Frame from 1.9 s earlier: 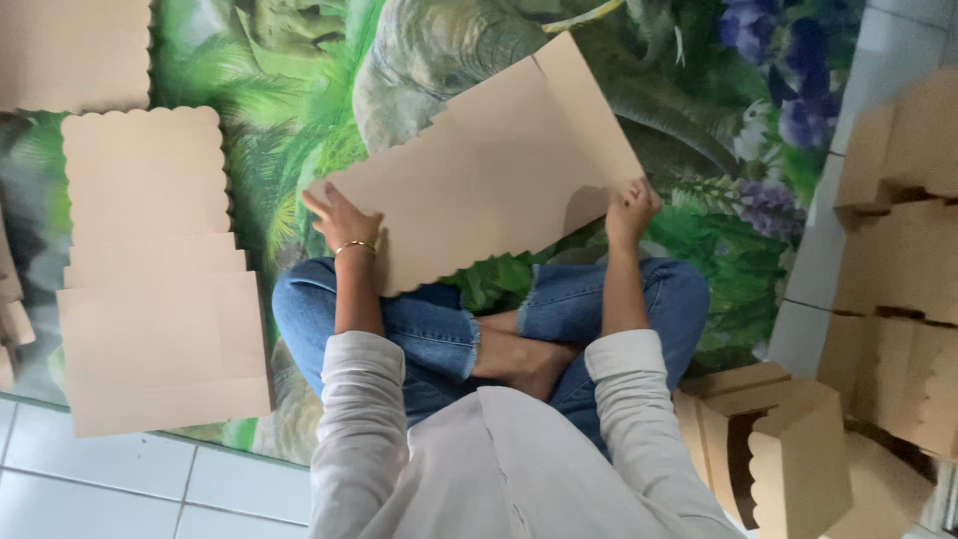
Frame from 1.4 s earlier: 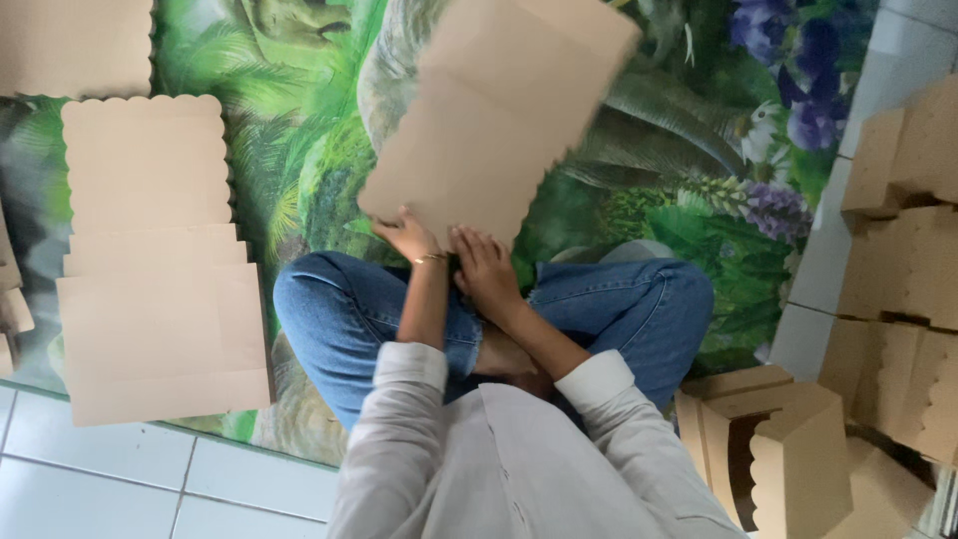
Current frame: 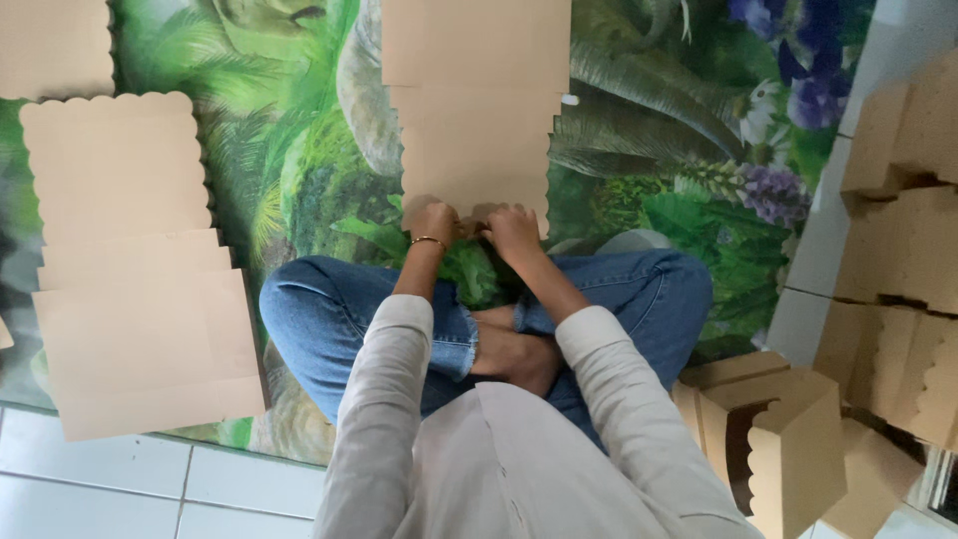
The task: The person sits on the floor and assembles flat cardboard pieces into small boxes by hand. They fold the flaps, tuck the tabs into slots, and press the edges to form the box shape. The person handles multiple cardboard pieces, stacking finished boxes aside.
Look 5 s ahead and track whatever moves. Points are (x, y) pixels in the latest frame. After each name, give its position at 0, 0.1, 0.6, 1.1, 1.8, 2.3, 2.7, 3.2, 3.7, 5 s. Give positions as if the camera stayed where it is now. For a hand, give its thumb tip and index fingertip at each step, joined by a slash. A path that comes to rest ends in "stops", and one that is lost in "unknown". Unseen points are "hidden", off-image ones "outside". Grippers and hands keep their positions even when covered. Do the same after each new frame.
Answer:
scalloped brown cardboard box blank: (476, 97) (478, 98) (477, 95) (476, 96) (475, 89) (484, 89) (526, 122) (542, 138) (558, 163) (554, 162)
left hand: (453, 222)/(456, 226) (452, 220)/(453, 223) (449, 215)/(430, 202) (426, 230)/(404, 216) (454, 227)/(406, 179) (485, 217)/(432, 219) (446, 215)/(446, 224) (447, 216)/(426, 191) (449, 222)/(445, 217) (438, 229)/(434, 220)
right hand: (486, 232)/(493, 227) (488, 231)/(494, 227) (502, 226)/(519, 227) (525, 223)/(536, 204) (498, 228)/(509, 191) (492, 249)/(488, 236) (502, 232)/(496, 215) (468, 223)/(467, 217) (478, 226)/(477, 220) (514, 231)/(514, 220)

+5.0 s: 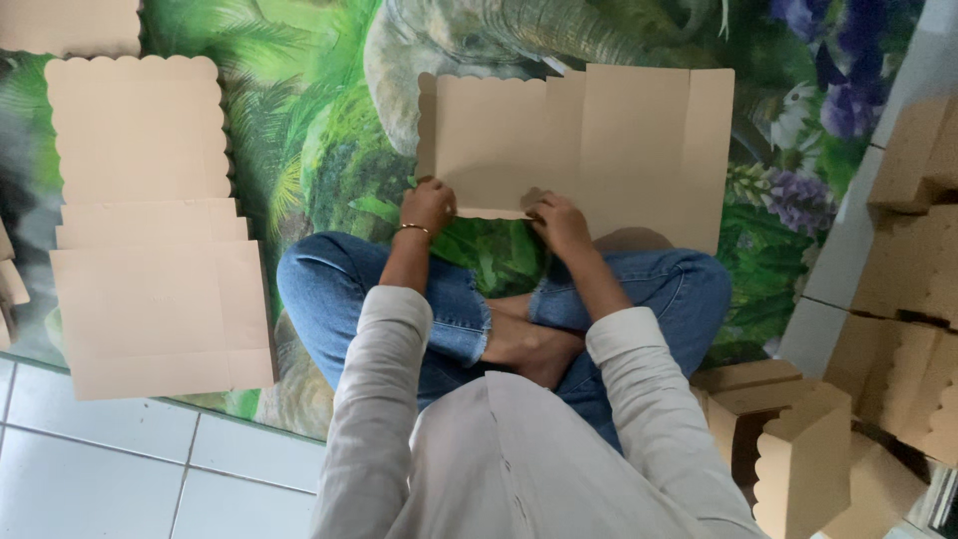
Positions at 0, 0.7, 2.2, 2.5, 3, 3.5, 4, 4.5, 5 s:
scalloped brown cardboard box blank: (576, 153) (577, 148) (575, 141) (573, 138) (573, 134) (569, 137) stops
left hand: (452, 214)/(449, 205) (477, 207)/(475, 209) (475, 201)/(474, 195) (473, 192)/(471, 190) (444, 174)/(438, 160) (421, 189)/(413, 170) (416, 181)/(416, 180) (408, 177)/(407, 193) (412, 186)/(412, 192)
right hand: (531, 221)/(532, 210) (514, 211)/(518, 207) (510, 199)/(509, 192) (498, 191)/(508, 188) (507, 188)/(526, 167) (541, 191)/(557, 164) (471, 192)/(461, 188) (422, 217)/(424, 194) (432, 199)/(435, 189)

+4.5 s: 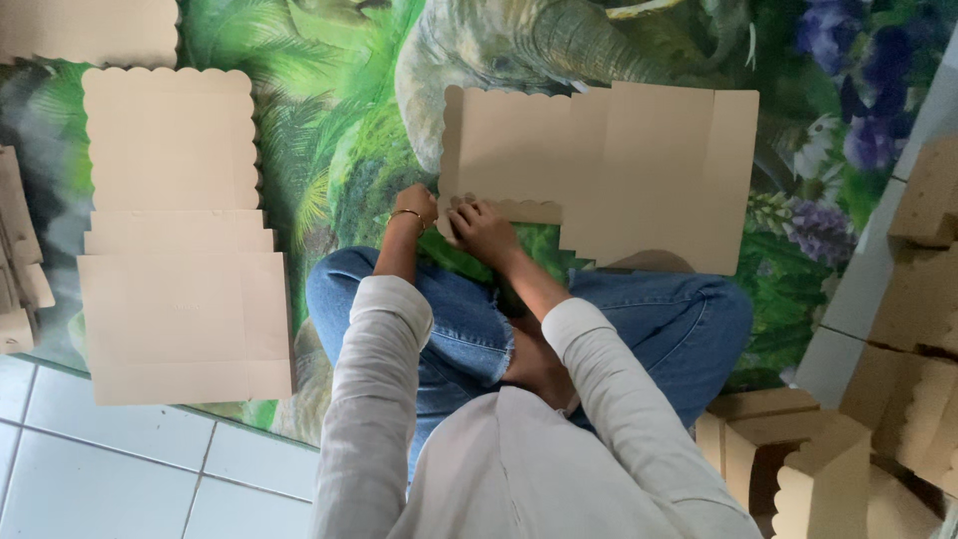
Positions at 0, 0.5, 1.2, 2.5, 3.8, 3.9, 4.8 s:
scalloped brown cardboard box blank: (596, 171) (596, 171) (596, 176) (552, 166) (552, 160) (554, 161) (543, 168)
left hand: (431, 195)/(430, 210) (436, 205)/(435, 210) (446, 203)/(430, 200) (499, 230)/(504, 217) (510, 224)/(498, 215) (513, 223)/(496, 207) (501, 202)/(496, 199)
right hand: (447, 238)/(450, 216) (457, 220)/(461, 211) (456, 213)/(471, 204) (534, 244)/(535, 229) (538, 224)/(551, 220) (532, 223)/(552, 216) (560, 246)/(571, 229)

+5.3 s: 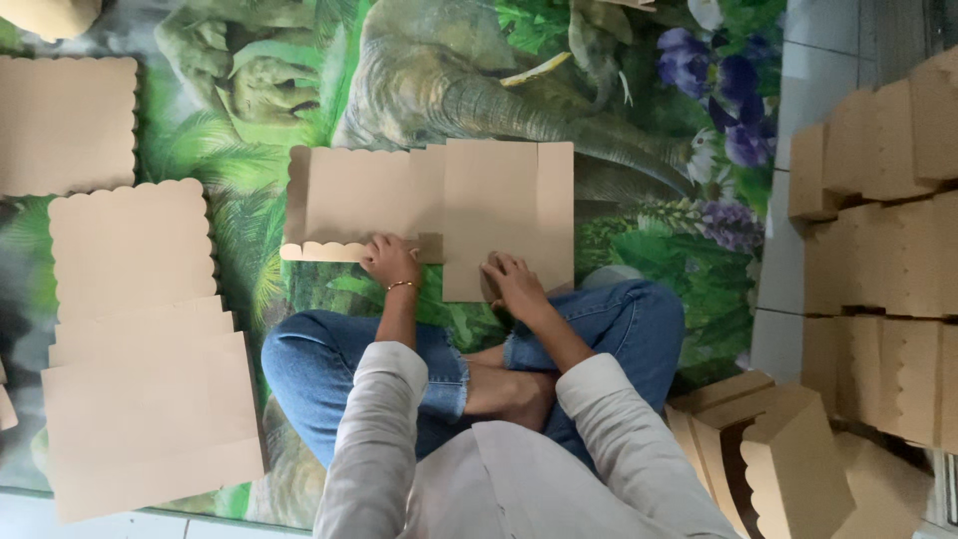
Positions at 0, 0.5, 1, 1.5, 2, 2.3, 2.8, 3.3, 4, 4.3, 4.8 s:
left hand: (420, 251)/(395, 239) (455, 281)/(453, 259) (469, 288)/(474, 266) (467, 270)/(468, 268) (457, 279)/(463, 268) (451, 274)/(460, 268) (454, 273)/(462, 264) (468, 264)/(452, 255) (489, 262)/(439, 243) (491, 264)/(439, 244) (484, 264)/(431, 239)
right hand: (494, 305)/(484, 267) (488, 291)/(479, 267) (485, 277)/(485, 272) (516, 270)/(515, 269) (543, 277)/(539, 273) (537, 276)/(537, 274) (525, 270)/(523, 267) (523, 247)/(532, 250) (516, 244)/(522, 238) (519, 249)/(518, 214) (515, 260)/(522, 198)

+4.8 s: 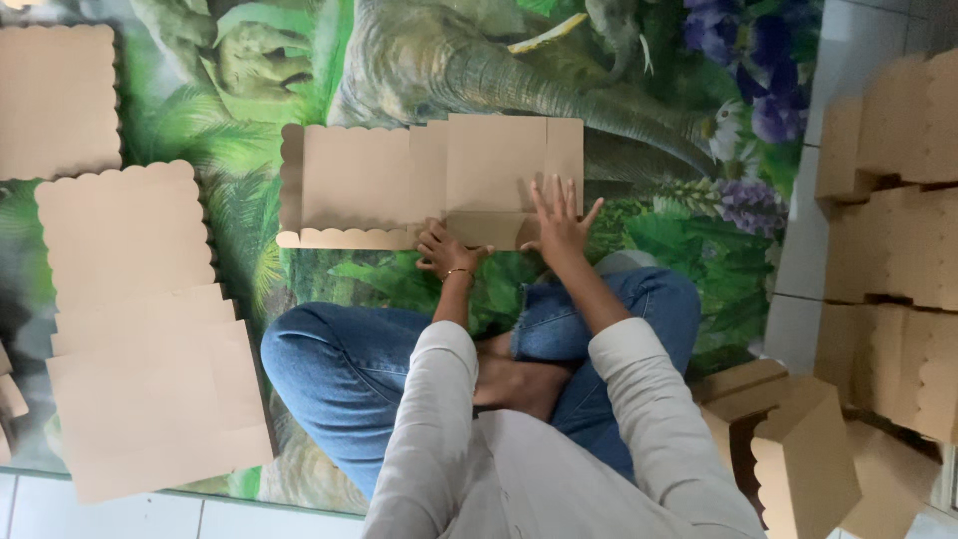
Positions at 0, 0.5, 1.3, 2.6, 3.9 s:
scalloped brown cardboard box blank: (436, 184) (437, 184) (435, 187) (437, 190) (386, 218)
left hand: (491, 250)/(436, 224) (475, 249)/(418, 228) (466, 244)/(405, 227) (433, 238)/(421, 228) (488, 251)/(491, 248)
right hand: (524, 248)/(533, 183) (571, 246)/(581, 185) (571, 250)/(585, 183) (569, 247)/(579, 224) (500, 255)/(498, 248)

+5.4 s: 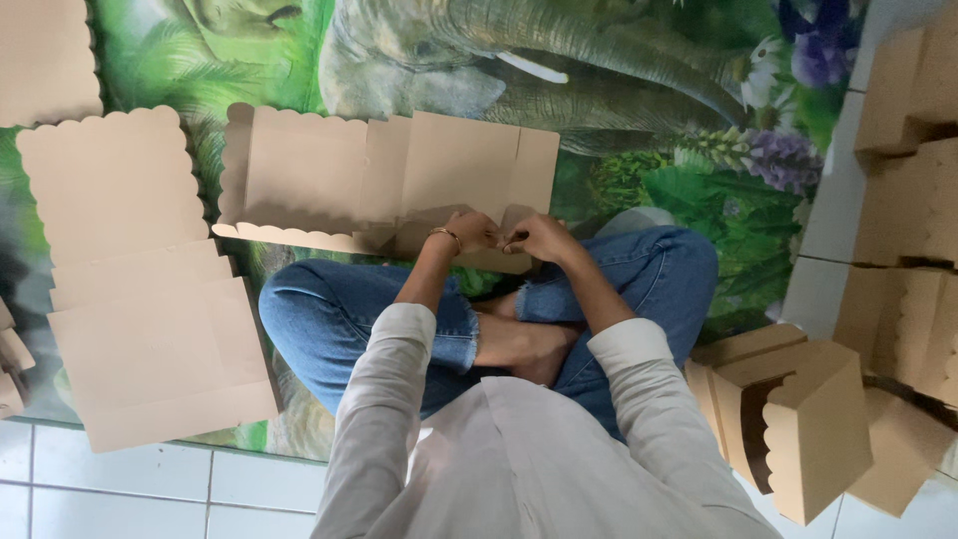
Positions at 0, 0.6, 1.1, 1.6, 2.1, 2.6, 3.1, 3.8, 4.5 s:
scalloped brown cardboard box blank: (389, 186) (391, 186) (389, 187) (389, 186) (386, 156) (416, 141) (477, 108) (485, 91) (483, 96)
left hand: (494, 243)/(490, 245) (493, 242)/(491, 240) (493, 238)/(493, 237) (495, 237)/(497, 233) (497, 205)/(493, 203) (496, 227)/(518, 196) (439, 242)/(441, 207) (459, 221)/(460, 222) (494, 230)/(500, 217)
right hand: (502, 249)/(507, 242) (501, 250)/(509, 233) (499, 253)/(509, 232) (509, 261)/(518, 258) (528, 218)/(536, 221) (543, 214)/(541, 207) (531, 252)/(524, 197) (567, 215)/(565, 217) (533, 211)/(539, 206)

